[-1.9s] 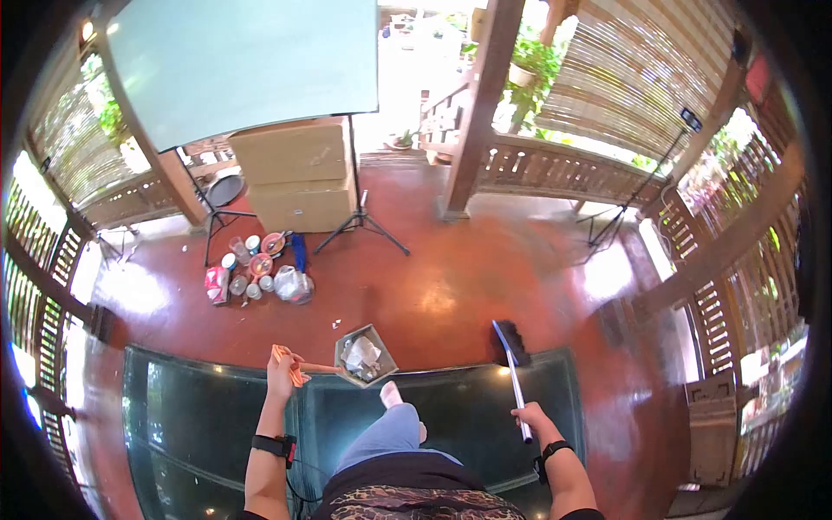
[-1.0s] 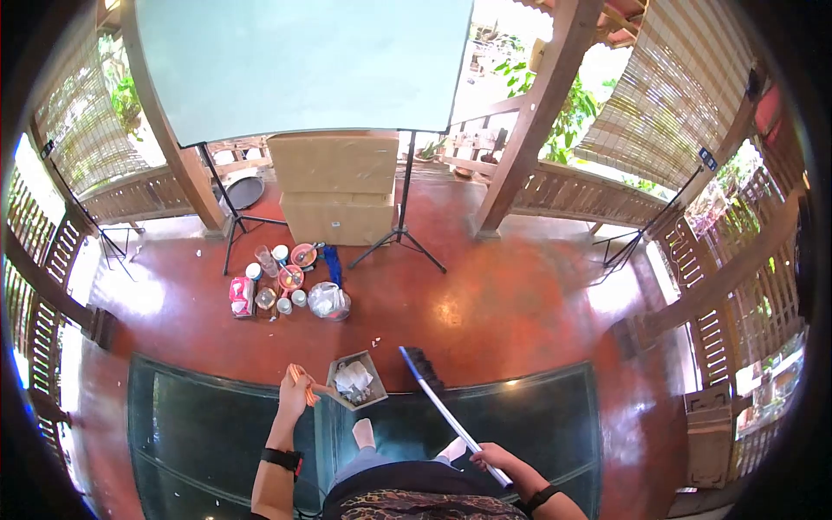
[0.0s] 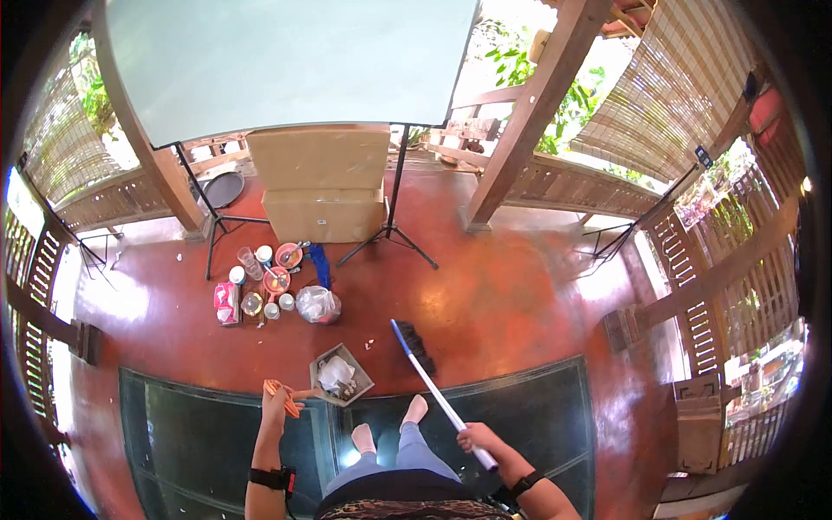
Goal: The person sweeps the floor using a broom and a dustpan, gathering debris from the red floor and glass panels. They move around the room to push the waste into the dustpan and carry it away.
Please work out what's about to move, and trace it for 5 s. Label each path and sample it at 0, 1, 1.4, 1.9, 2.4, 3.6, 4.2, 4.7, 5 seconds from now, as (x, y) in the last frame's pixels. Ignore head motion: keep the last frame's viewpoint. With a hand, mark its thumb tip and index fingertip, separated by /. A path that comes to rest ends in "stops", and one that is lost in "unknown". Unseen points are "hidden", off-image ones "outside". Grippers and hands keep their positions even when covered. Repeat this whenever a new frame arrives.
blue broom with white handle: (426, 378) (450, 328) (466, 314) (428, 305) (387, 322) (395, 388) (367, 486) (374, 468) (355, 511)
gray dustpan with orange handle: (338, 377) (379, 342) (357, 360) (325, 381) (303, 400) (284, 466) (299, 492) (301, 498) (298, 499)
left hand: (282, 389)/(280, 383) (320, 367)/(316, 359) (306, 382)/(301, 375) (272, 425)/(269, 420) (262, 435)/(260, 431) (246, 473)/(245, 470) (263, 468)/(254, 463) (268, 462)/(257, 458) (266, 462)/(256, 458)
right hand: (457, 437)/(458, 435) (481, 377)/(482, 377) (526, 357)/(522, 357) (439, 336)/(443, 341) (439, 366)/(439, 362) (431, 438)/(433, 433) (432, 516)/(430, 514) (422, 515)/(425, 504) outside

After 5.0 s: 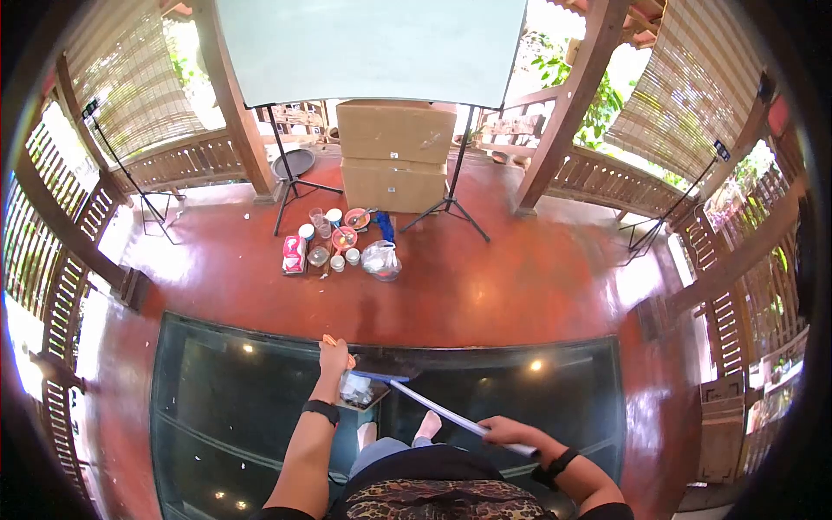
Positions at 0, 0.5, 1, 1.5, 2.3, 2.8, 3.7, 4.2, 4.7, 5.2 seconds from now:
blue broom with white handle: (420, 398) (417, 380) (387, 437) (501, 448) (583, 510) (643, 464) (660, 354) (650, 428) (672, 434) (641, 440)
gray dustpan with orange handle: (360, 389) (346, 387) (343, 394) (390, 401) (598, 424) (653, 386) (656, 335) (663, 355) (674, 394) (657, 422)
left hand: (341, 340)/(328, 343) (343, 347)/(328, 348) (337, 354)/(333, 354) (357, 380)/(354, 372) (560, 409)/(562, 404) (631, 364)/(632, 359) (643, 315)/(643, 311) (654, 338)/(653, 334) (664, 384)/(664, 380) (643, 408)/(643, 405)
right hand: (482, 440)/(479, 437) (436, 451)/(444, 445) (426, 509)/(430, 492) outside/(471, 519) outside (621, 507)/(620, 508) (652, 392)/(650, 397) (647, 484)/(643, 487) (656, 470)/(654, 472) (622, 496)/(622, 494)

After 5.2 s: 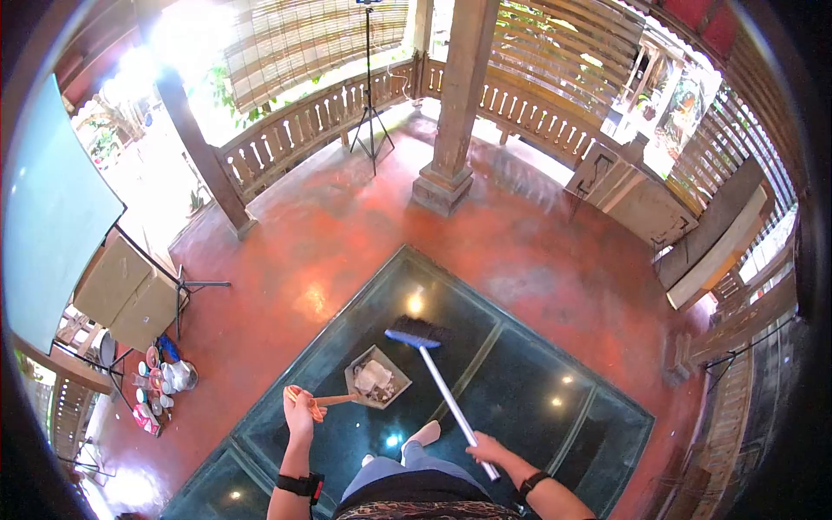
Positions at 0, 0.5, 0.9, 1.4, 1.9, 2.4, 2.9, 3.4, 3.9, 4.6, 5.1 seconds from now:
blue broom with white handle: (435, 373) (423, 367) (398, 337) (354, 431) (452, 414) (485, 382) (483, 430) (525, 388) (433, 481) (352, 509) outside
gray dustpan with orange handle: (373, 380) (292, 424) (262, 434) (265, 449) (315, 453) (370, 450) (390, 461) (369, 482) outside outside outside
left hand: (305, 395)/(301, 391) (247, 461)/(243, 455) (237, 486)/(230, 477) (238, 490)/(231, 482) (271, 493)/(264, 484) (325, 504)/(317, 495) (346, 505)/(340, 497) outside outside (282, 502)/(273, 501) (279, 489)/(274, 489)
right hand: (468, 450)/(472, 444) (465, 430)/(465, 429) (414, 378)/(417, 383) (426, 489)/(430, 483) (506, 474)/(507, 474) (509, 434)/(511, 433) (568, 459)/(561, 456) (533, 430)/(536, 432) outside outside outside

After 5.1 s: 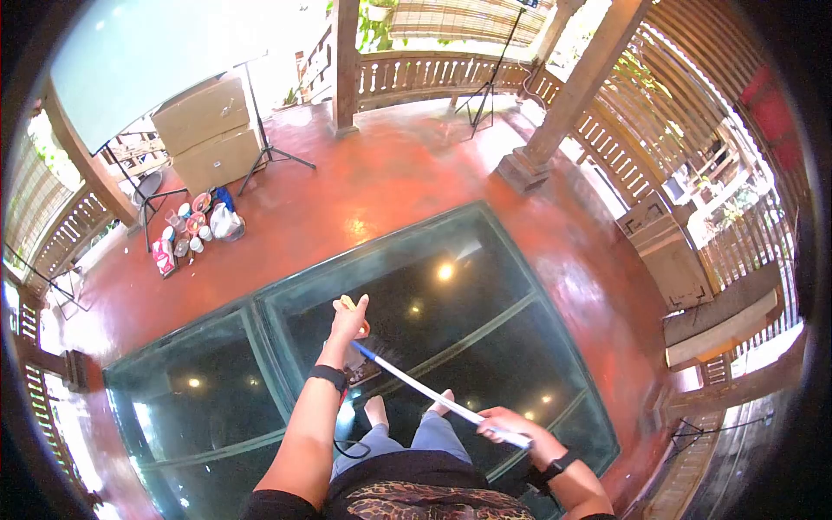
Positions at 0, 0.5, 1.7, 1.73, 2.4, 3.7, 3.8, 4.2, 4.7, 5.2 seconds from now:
blue broom with white handle: (407, 378) (493, 362) (486, 300) (483, 294) (387, 314) (383, 452) (395, 449) (449, 417) (338, 467) (384, 436)
gray dustpan with orange handle: (359, 365) (357, 365) (338, 341) (337, 340) (306, 364) (318, 437) (316, 440) (311, 448) (290, 452) (228, 449)
left hand: (365, 298)/(346, 307) (360, 312)/(342, 312) (305, 333)/(291, 330) (301, 334)/(289, 332) (258, 367)/(254, 364) (287, 395)/(274, 391) (284, 397)/(272, 394) (289, 410)/(274, 405) (269, 406)/(258, 403) (212, 408)/(204, 401)
right hand: (479, 431)/(474, 427) (508, 423)/(508, 420) (487, 342)/(487, 344) (483, 336)/(484, 337) (439, 374)/(438, 372) (461, 497)/(452, 489) (479, 504)/(471, 494) (460, 472)/(461, 471) (424, 515)/(426, 510) (389, 486)/(391, 488)

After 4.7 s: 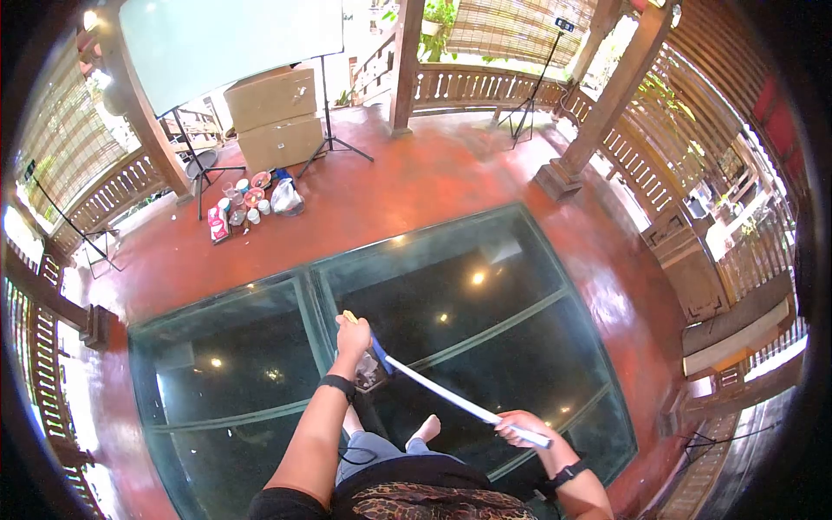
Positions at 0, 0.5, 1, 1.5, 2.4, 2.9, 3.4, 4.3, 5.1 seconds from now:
blue broom with white handle: (420, 378) (455, 363) (340, 373) (435, 297) (345, 317) (383, 332) (378, 337) (386, 380) (456, 419)
gray dustpan with orange handle: (368, 370) (299, 370) (284, 359) (292, 335) (280, 350) (273, 359) (274, 360) (283, 366) (370, 396)
left hand: (359, 320)/(345, 321) (294, 324)/(284, 320) (300, 323)/(289, 320) (275, 317)/(267, 310) (248, 341)/(243, 339) (256, 346)/(246, 339) (264, 341)/(255, 337) (275, 335)/(268, 333) (344, 372)/(336, 357)
right hand: (499, 426)/(499, 423) (454, 416)/(456, 418) (390, 427)/(380, 425) (455, 348)/(457, 346) (407, 367)/(408, 363) (442, 408)/(442, 399) (396, 406)/(403, 399) (393, 450)/(398, 446) (488, 515)/(481, 495)

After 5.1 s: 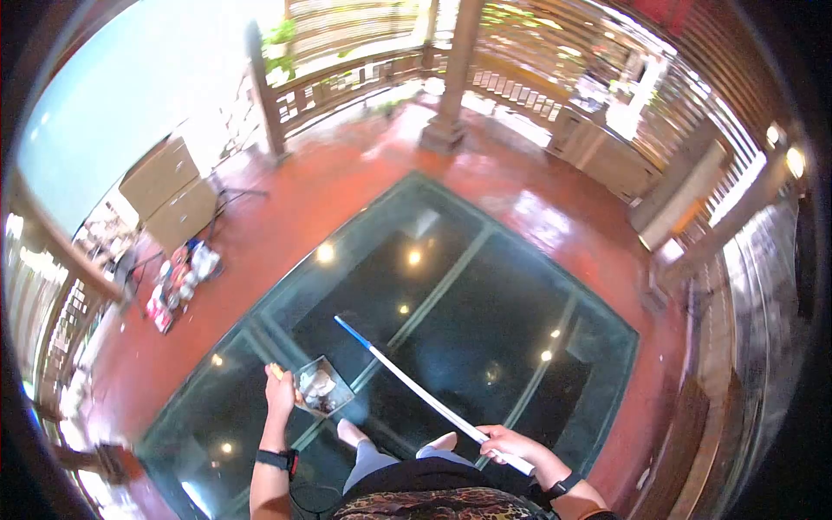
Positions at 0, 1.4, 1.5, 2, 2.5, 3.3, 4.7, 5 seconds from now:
blue broom with white handle: (398, 373) (636, 303) (639, 292) (620, 262) (615, 248) (579, 253) (567, 276) (596, 272)
gray dustpan with orange handle: (320, 387) (580, 266) (579, 261) (581, 247) (577, 248) (555, 256) (535, 263) (531, 270)
left hand: (286, 374)/(277, 366) (558, 241)/(553, 239) (560, 238)/(555, 236) (573, 234)/(563, 234) (567, 230)/(554, 230) (542, 237)/(529, 238) (519, 236)/(509, 240) (515, 248)/(503, 248)
right hand: (482, 452)/(467, 436) (637, 345)/(638, 346) (641, 329)/(642, 330) (626, 294)/(625, 296) (657, 270)/(649, 273) (623, 280)/(619, 282) (617, 305)/(612, 308) (638, 316)/(635, 320)

